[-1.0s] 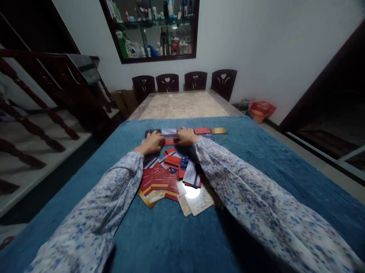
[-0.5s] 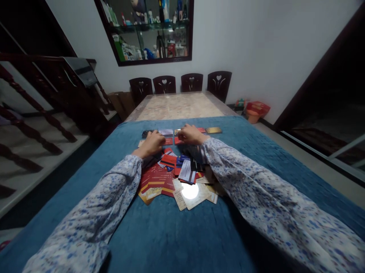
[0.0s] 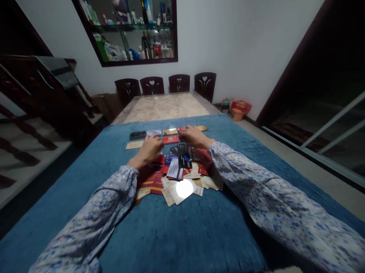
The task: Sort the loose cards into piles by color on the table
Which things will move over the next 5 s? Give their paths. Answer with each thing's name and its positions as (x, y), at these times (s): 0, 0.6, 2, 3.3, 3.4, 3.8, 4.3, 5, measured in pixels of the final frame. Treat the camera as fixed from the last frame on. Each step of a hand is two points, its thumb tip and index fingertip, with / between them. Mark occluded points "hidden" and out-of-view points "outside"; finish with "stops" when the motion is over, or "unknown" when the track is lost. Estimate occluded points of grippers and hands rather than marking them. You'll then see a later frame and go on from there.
red card with white lettering: hidden (204, 157) (211, 155) (217, 157) (217, 157) (217, 157) (218, 157) (217, 153)
left hand: (161, 148)/(162, 150) (177, 154)/(181, 156) (212, 162)/(210, 159) (212, 163)/(215, 162) (213, 164)/(214, 163) (223, 168)/(213, 163) (219, 164)/(213, 164) (211, 153)/(210, 156)
right hand: (182, 139)/(181, 141) (202, 147)/(202, 148) (216, 154)/(208, 153) (220, 151)/(214, 150) (221, 152)/(215, 150) (221, 155)/(214, 153) (221, 155)/(213, 155) (224, 148)/(217, 149)

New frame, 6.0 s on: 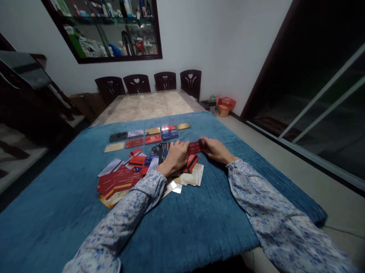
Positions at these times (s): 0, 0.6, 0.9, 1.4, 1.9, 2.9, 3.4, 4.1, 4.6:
red card with white lettering: (194, 148) (194, 147) (194, 147) (192, 147) (183, 146) (146, 149) (133, 146) (130, 144) (130, 144)
left hand: (186, 152)/(189, 146) (187, 154)/(188, 146) (187, 153)/(187, 145) (185, 154)/(185, 148) (177, 152)/(177, 145) (144, 156)/(146, 149) (133, 155)/(134, 149) (130, 151)/(132, 145) (131, 151)/(132, 147)
right hand: (202, 149)/(198, 142) (202, 151)/(196, 140) (201, 152)/(195, 141) (200, 153)/(195, 142) (193, 151)/(188, 141) (162, 153)/(159, 148) (150, 150)/(148, 145) (144, 148)/(144, 143) (145, 148)/(145, 145)

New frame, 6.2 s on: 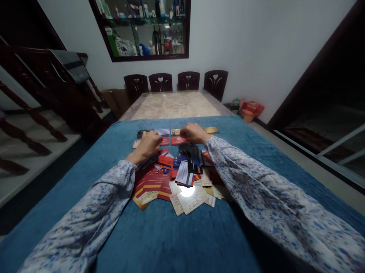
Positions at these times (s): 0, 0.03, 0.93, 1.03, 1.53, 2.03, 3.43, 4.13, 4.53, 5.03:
red card with white lettering: hidden hidden (209, 154) (209, 154) (211, 154) (211, 154) (212, 151) (213, 150) stops
left hand: (159, 141)/(162, 144) (160, 142)/(162, 145) (189, 151)/(191, 155) (193, 151)/(194, 155) (208, 158)/(204, 159) (211, 161)/(205, 160) (206, 152)/(206, 154) (203, 151)/(206, 154) (202, 150)/(204, 153) (204, 148)/(208, 145)
right hand: (184, 136)/(181, 138) (186, 136)/(183, 138) (217, 148)/(215, 149) (218, 149)/(215, 149) (219, 154)/(210, 150) (219, 156)/(208, 150) (219, 150)/(215, 149) (220, 150)/(217, 150) (221, 146)/(218, 145) (218, 146)/(214, 146)

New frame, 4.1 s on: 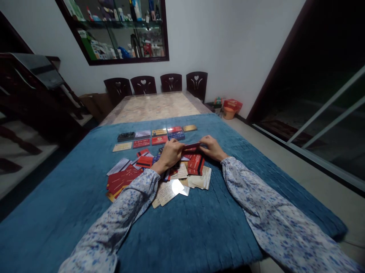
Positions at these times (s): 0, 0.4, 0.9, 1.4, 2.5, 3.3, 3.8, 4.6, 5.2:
left hand: (181, 149)/(185, 151) (180, 148)/(183, 151) (182, 146)/(186, 143) (182, 146)/(188, 146) (178, 149)/(185, 143) (179, 151)/(183, 143) stops
right hand: (198, 147)/(195, 147) (197, 142)/(195, 142) (193, 143)/(191, 143) (191, 146)/(190, 145) (194, 145)/(190, 144) (194, 149)/(191, 140) (196, 150)/(191, 138) (195, 151)/(190, 138) (195, 152)/(190, 141)

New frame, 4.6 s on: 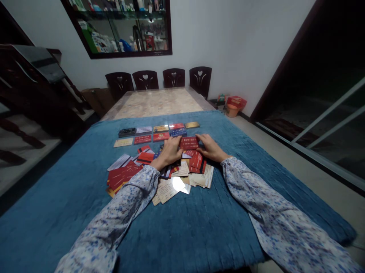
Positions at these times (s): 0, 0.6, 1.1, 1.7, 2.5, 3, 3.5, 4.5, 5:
red card with white lettering: (189, 143) (189, 143) (187, 145) (175, 147) (147, 144) (138, 140) stops
left hand: (181, 150)/(183, 138) (181, 150)/(182, 141) (180, 152)/(180, 144) (170, 152)/(171, 145) (147, 151)/(149, 144) (138, 147)/(140, 140) (137, 146)/(140, 139) (138, 146)/(140, 143) (138, 146)/(139, 144)
right hand: (196, 149)/(192, 135) (196, 149)/(192, 138) (195, 151)/(190, 141) (186, 152)/(183, 143) (163, 151)/(162, 142) (154, 146)/(153, 139) stops

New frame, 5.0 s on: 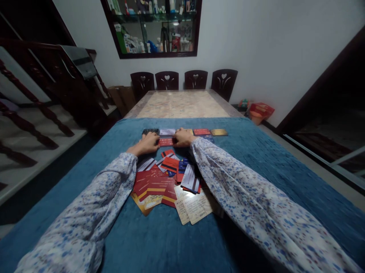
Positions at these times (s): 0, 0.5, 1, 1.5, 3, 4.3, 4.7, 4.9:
left hand: (159, 147)/(160, 144) (161, 145)/(163, 141) (171, 147)/(174, 141) (188, 154)/(193, 148) (211, 166)/(206, 165) (209, 160)/(205, 163) (203, 153)/(205, 157) (201, 152)/(204, 155)
right hand: (174, 146)/(174, 142) (183, 141)/(181, 137) (197, 143)/(194, 139) (213, 151)/(207, 146) (223, 158)/(215, 158) (224, 156)/(215, 156) (221, 155)/(215, 155) (219, 155)/(214, 156)

